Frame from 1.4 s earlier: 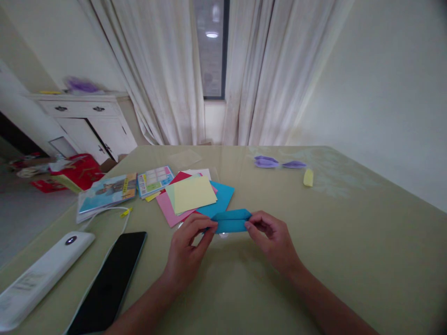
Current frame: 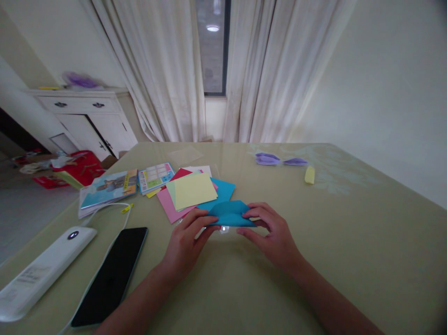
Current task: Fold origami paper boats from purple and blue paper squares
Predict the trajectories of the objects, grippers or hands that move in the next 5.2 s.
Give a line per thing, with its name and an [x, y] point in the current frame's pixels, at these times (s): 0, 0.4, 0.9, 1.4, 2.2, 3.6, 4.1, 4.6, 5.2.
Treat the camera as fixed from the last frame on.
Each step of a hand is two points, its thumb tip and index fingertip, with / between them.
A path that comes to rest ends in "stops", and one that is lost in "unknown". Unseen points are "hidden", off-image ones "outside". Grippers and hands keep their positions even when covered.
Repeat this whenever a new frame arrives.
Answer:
folded blue origami paper: [230, 215] [230, 215] [231, 218] [233, 222] [235, 228] [238, 229] [240, 226] [239, 222] [232, 209]
left hand: [216, 226]/[217, 220] [217, 226]/[218, 220] [217, 229]/[221, 225] [218, 235]/[227, 227] [222, 244]/[230, 237] [220, 247]/[233, 234] [221, 250]/[233, 234] [224, 243]/[232, 231] [208, 218]/[208, 214]
right hand: [240, 226]/[243, 218] [242, 226]/[243, 220] [240, 231]/[239, 220] [235, 235]/[237, 227] [238, 236]/[235, 235] [235, 247]/[232, 247] [236, 246]/[232, 244] [240, 240]/[232, 237] [250, 222]/[256, 204]

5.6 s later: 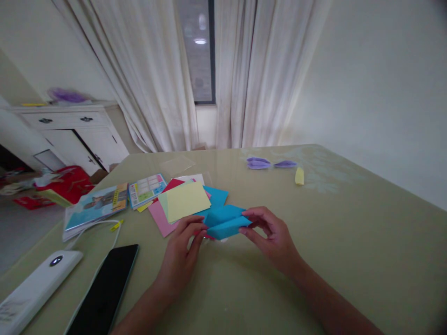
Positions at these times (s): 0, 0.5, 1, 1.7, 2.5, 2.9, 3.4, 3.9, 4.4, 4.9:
folded blue origami paper: [226, 221] [218, 237] [221, 242] [219, 242] [214, 240] [215, 246] [218, 255] [221, 233] [224, 233] [229, 231]
left hand: [205, 231]/[208, 229] [218, 251]/[222, 242] [216, 246]/[221, 243] [221, 252]/[225, 250] [223, 252]/[224, 252] [223, 252]/[223, 253] [223, 254]/[221, 249] [218, 253]/[223, 247] [208, 246]/[216, 248] [212, 249]/[221, 247]
right hand: [240, 229]/[242, 216] [232, 253]/[228, 238] [234, 248]/[228, 232] [232, 248]/[221, 237] [230, 250]/[222, 248] [229, 253]/[223, 249] [230, 248]/[228, 249] [233, 240]/[233, 244] [234, 243]/[235, 247] [227, 247]/[230, 249]

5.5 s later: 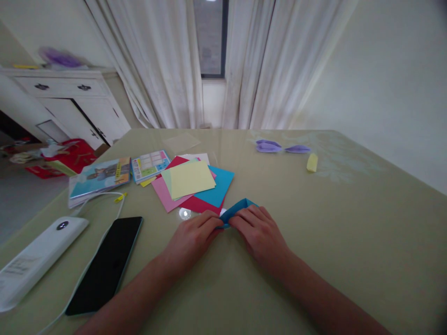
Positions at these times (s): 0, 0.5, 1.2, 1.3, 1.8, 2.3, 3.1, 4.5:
folded blue origami paper: [235, 211] [234, 209] [233, 215] [231, 219] [232, 215] [227, 213] [235, 215] [236, 210]
left hand: [220, 226]/[224, 228] [219, 225]/[225, 227] [227, 231]/[228, 222] [228, 233]/[229, 224] [229, 235]/[230, 228] [226, 233]/[230, 228] [223, 232]/[230, 233] [217, 231]/[227, 229]

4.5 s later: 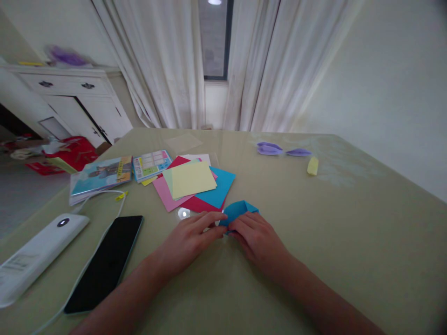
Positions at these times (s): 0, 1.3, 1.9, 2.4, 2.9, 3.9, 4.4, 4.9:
folded blue origami paper: [236, 211] [225, 218] [219, 210] [224, 215] [221, 215] [211, 216] [222, 216] [228, 217]
left hand: [217, 232]/[227, 230] [198, 222]/[210, 229] [227, 231]/[230, 228] [227, 239]/[234, 239] [232, 240]/[235, 237] [232, 237]/[230, 237] [227, 239]/[229, 240] [216, 239]/[214, 237]
right hand: [230, 231]/[229, 234] [248, 227]/[242, 222] [236, 235]/[231, 229] [231, 221]/[238, 231] [233, 224]/[236, 235] [231, 225]/[227, 230] [239, 215]/[235, 222] [246, 213]/[244, 194]

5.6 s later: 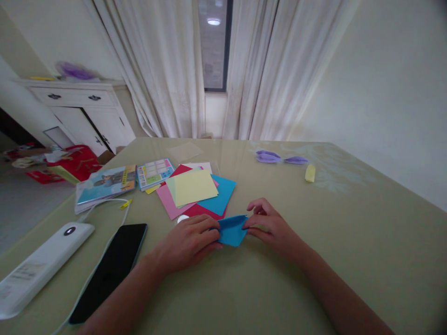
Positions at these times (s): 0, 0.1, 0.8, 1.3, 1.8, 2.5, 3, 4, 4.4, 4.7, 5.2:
left hand: [222, 245]/[218, 242] [221, 242]/[218, 244] [215, 229]/[217, 233] [217, 221]/[214, 229] [219, 221]/[217, 228] [214, 232]/[223, 226] [219, 230]/[222, 223] [224, 237]/[230, 229] [217, 236]/[228, 222] stops
right hand: [245, 229]/[243, 231] [245, 229]/[243, 232] [245, 228]/[242, 232] [243, 226]/[239, 229] [238, 221]/[239, 228] [237, 218]/[240, 221] [239, 226]/[237, 228] [234, 236]/[228, 232] [226, 244]/[227, 222] [228, 245]/[227, 230] [227, 249]/[225, 249]

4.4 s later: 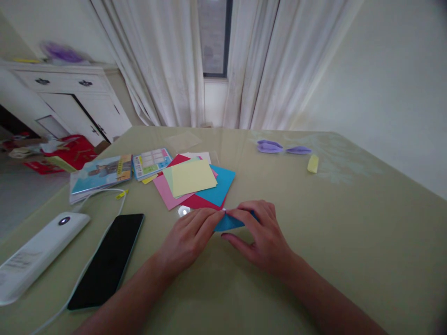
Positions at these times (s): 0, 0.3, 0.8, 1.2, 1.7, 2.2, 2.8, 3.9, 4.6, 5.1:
folded blue origami paper: [230, 221] [229, 221] [227, 222] [232, 228] [231, 225] [233, 222] [235, 217] [230, 216] [231, 206] [240, 212]
left hand: [215, 226]/[226, 212] [217, 226]/[225, 214] [218, 224]/[225, 215] [222, 228]/[228, 219] [219, 227]/[226, 219] [219, 229]/[223, 225] [215, 219]/[224, 204] [211, 204]/[212, 206] [210, 207]/[211, 204] [228, 225]/[224, 208]
right hand: [225, 234]/[226, 212] [226, 235]/[226, 221] [225, 239]/[224, 239] [228, 229]/[229, 229] [225, 236]/[227, 225] [225, 235]/[229, 222] [242, 227]/[233, 228] [243, 220]/[243, 199] [255, 212]/[248, 184] [225, 254]/[229, 202]

